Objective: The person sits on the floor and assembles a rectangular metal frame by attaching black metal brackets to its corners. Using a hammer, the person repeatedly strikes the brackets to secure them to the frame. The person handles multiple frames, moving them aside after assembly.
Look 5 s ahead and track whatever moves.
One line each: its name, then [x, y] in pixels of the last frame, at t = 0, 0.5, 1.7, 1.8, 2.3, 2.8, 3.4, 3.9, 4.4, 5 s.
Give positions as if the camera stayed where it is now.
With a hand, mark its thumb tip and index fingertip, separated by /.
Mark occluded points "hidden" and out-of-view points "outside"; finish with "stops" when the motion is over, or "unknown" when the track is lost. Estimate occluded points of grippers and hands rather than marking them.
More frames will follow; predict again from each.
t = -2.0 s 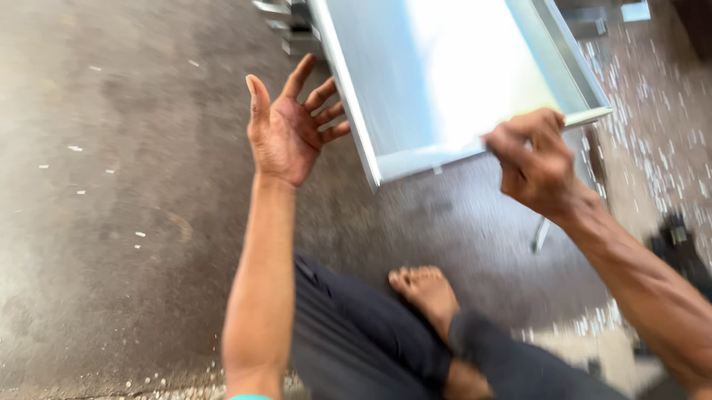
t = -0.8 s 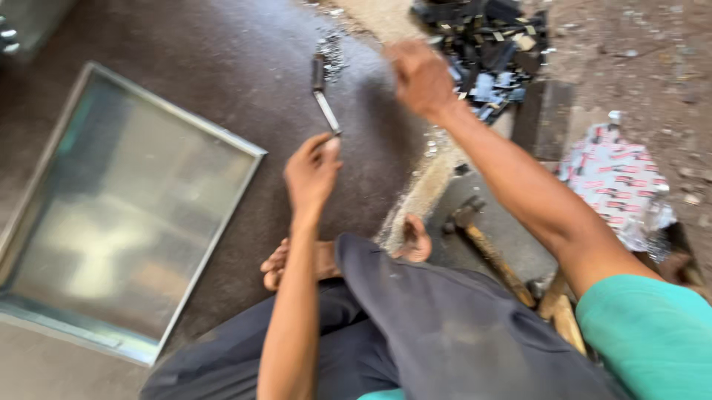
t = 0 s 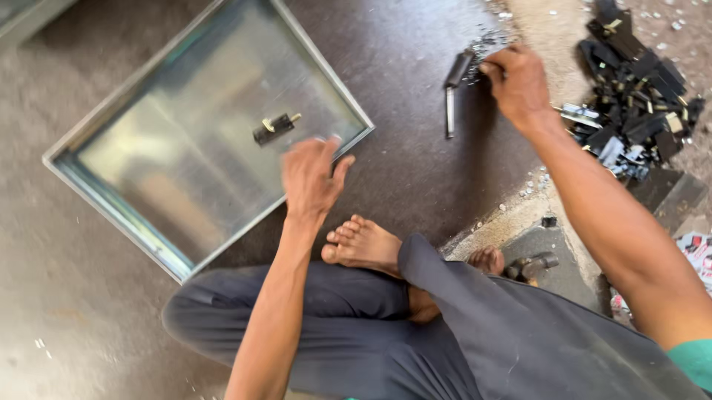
wooden-handled hammer: [532, 276] [532, 276] [532, 276] [532, 276] [532, 276] [532, 276] [541, 234] [381, 152] [355, 150] [420, 153]
black metal bracket with pin: [275, 129] [267, 128] [304, 129] [308, 127] [316, 119] [338, 106] [338, 106] [314, 139] [304, 144] [298, 142]
left hand: [349, 160]/[337, 140] [271, 144]/[261, 119] [306, 143]/[294, 126] [306, 142]/[295, 125] [315, 131]/[304, 118] [368, 129]/[378, 113] [436, 148]/[447, 139] [310, 151]/[302, 143] [310, 147]/[302, 146] [305, 166]/[293, 150]
right hand: [487, 61]/[490, 57] [495, 74]/[492, 74] [336, 101]/[323, 79] [336, 114]/[334, 95] [328, 120]/[337, 117] [575, 249]/[580, 245] [539, 267]/[547, 260] [398, 187]/[417, 198] [371, 179]/[394, 182] [433, 195]/[446, 211]

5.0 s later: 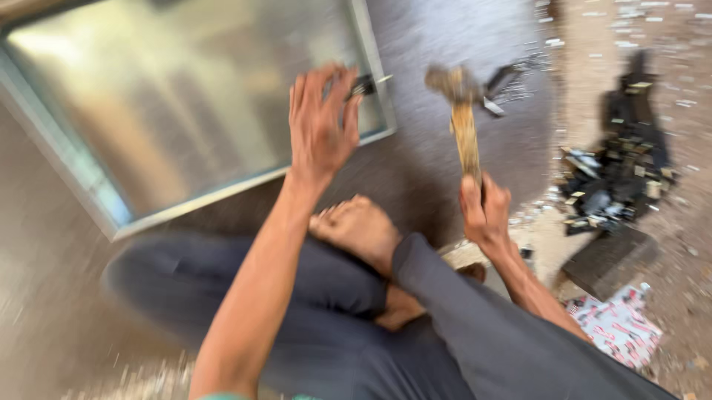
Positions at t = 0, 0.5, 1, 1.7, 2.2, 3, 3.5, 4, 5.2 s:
rectangular sheet-metal frame: [195, 89] [195, 89] [195, 89] [195, 89] [195, 89] [195, 89] [195, 89] [195, 89] [211, 64]
wooden-handled hammer: [466, 136] [563, 173] [468, 151] [465, 99] [506, 188] [514, 95] [610, 108] [497, 169] [523, 193]
black metal bracket with pin: [358, 87] [358, 87] [358, 87] [358, 87] [358, 87] [358, 87] [358, 87] [358, 87] [404, 26]
thin silver punch rod: [489, 106] [500, 102] [393, 44] [427, 52] [515, 235] stops
thick dark cylindrical punch: [502, 80] [502, 80] [502, 80] [502, 80] [523, 64] [389, 54] [392, 50] [455, 153] [455, 153]
left hand: [350, 107]/[348, 82] [478, 107]/[488, 98] [376, 57]/[380, 43] [372, 57]/[388, 48] [535, 80]/[515, 61] [374, 64]/[379, 39] [377, 55]/[380, 32] [389, 105]/[383, 79] [368, 87]/[346, 81]
right hand: [468, 180]/[466, 198] [543, 218]/[530, 235] [474, 186]/[472, 211] [478, 167]/[478, 161] [503, 227]/[502, 245] [510, 162]/[500, 172] [349, 211]/[334, 199] [496, 207]/[510, 215] [382, 97]/[384, 87]

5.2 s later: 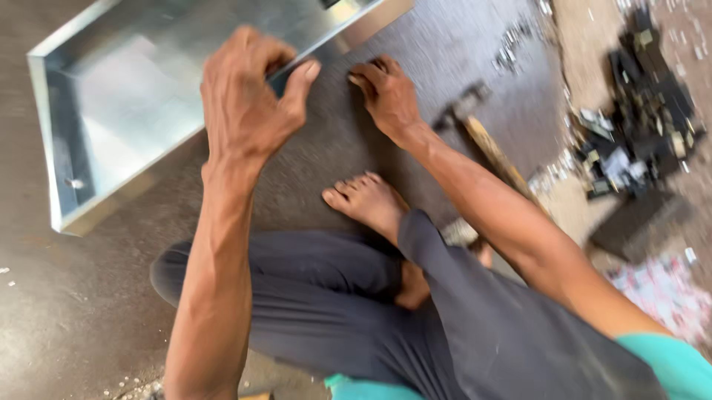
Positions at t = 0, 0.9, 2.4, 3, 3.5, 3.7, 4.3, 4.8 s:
rectangular sheet-metal frame: [189, 78] [204, 108] [204, 108] [204, 108] [204, 108] [204, 108] [204, 108] [15, 215]
wooden-handled hammer: [489, 148] [435, 120] [368, 125] [420, 106] [348, 127] [430, 129] [404, 221] [404, 221]
black metal bracket with pin: [337, 4] [361, 62] stops
left hand: [307, 68]/[283, 66] [344, 148]/[337, 144] [345, 54]/[327, 52] [343, 54]/[330, 44] [345, 50]/[327, 41] [349, 63]/[329, 55] [326, 153]/[325, 134] [114, 291]/[47, 263]
right hand: [357, 81]/[358, 71] [464, 177]/[470, 171] [431, 166]/[443, 182] [456, 158]/[453, 167] [436, 164]/[445, 172] [480, 183]/[493, 199] [435, 160]/[446, 136] [264, 167]/[263, 167]

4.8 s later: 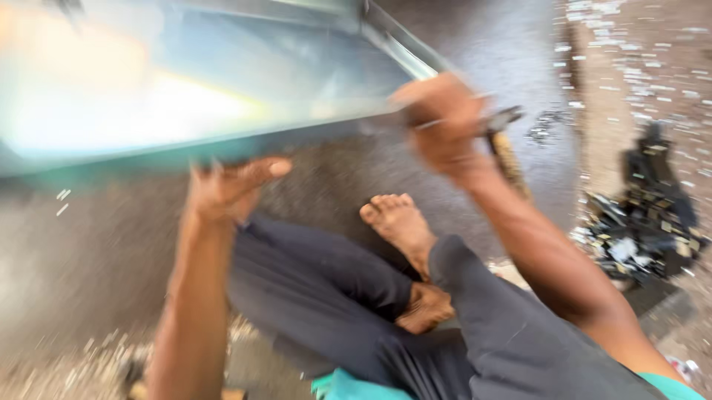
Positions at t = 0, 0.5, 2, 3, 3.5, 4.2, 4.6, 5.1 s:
rectangular sheet-metal frame: [211, 78] [339, 57] [325, 96] [324, 100] [336, 95] [321, 110] stops
wooden-handled hammer: [505, 156] [505, 156] [533, 117] [493, 67] [515, 141] [517, 155] stops
black metal bracket with pin: [446, 92] [446, 92] [252, 64] [259, 62] [285, 47] [271, 64] stops
black metal bracket with pin: hidden hidden hidden hidden hidden [657, 167] [543, 136] [404, 98]
left hand: [266, 147]/[236, 107] [389, 221]/[370, 218] [414, 39]/[399, 21] [411, 31]/[393, 33] [429, 40]/[421, 27] [549, 158]/[544, 161] [436, 111]/[437, 100] [401, 94]/[407, 76]
right hand: [403, 102]/[408, 98] [488, 165]/[479, 157] [510, 136]/[542, 127] [482, 89]/[486, 76] [545, 163]/[553, 149] [653, 174]/[655, 163] [567, 118]/[579, 107] [581, 124]/[576, 119]

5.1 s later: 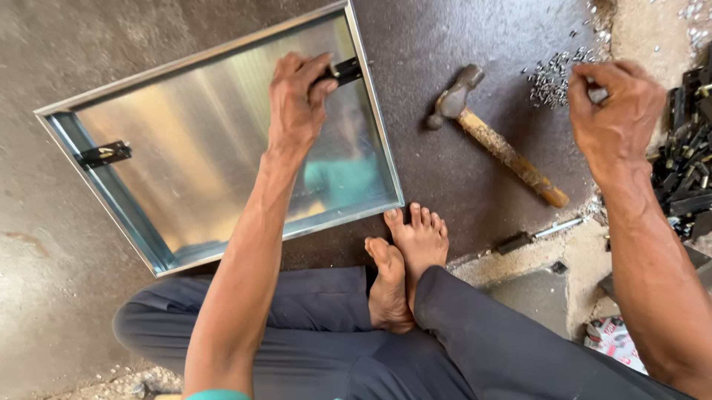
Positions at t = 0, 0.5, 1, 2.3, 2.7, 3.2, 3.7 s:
wooden-handled hammer: [497, 144] [497, 144] [497, 144] [424, 83] [628, 95] [689, 101] [492, 111]
black metal bracket with pin: [343, 72] [344, 69] [364, 52] [367, 54] [364, 45] stops
thin silver punch rod: [558, 228] [558, 228] [558, 228] [558, 228] [558, 228] [572, 220] hidden
left hand: [330, 85]/[331, 61] [338, 80]/[328, 63] [353, 67]/[343, 51] [354, 63]/[347, 58] [452, 138]/[455, 130] [556, 223]/[561, 208] [352, 19]/[350, 13]
right hand: [578, 83]/[572, 73] [380, 53]/[380, 42] [381, 70]/[391, 64] [444, 133]/[454, 151] [617, 128]/[599, 156] [657, 158]/[638, 183] [511, 165]/[510, 189]

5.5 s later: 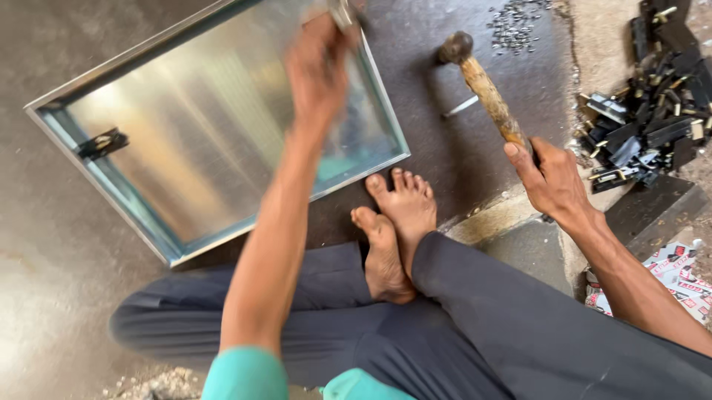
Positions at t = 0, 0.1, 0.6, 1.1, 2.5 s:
wooden-handled hammer: [489, 102] [470, 101] [649, 61] [441, 51] [520, 164]
black metal bracket with pin: [102, 144] [102, 144] [102, 144] [102, 144] [65, 133]
thick dark cylindrical punch: [343, 16] [326, 3] [343, 1] outside hidden
left hand: [347, 42]/[352, 31] [327, 5]/outside [332, 12]/outside [326, 7]/outside [268, 177]/[257, 181]
right hand: [508, 151]/[526, 172] [494, 152]/[510, 167] [496, 98]/[494, 118] [435, 106]/[448, 126] [427, 85]/[423, 79]

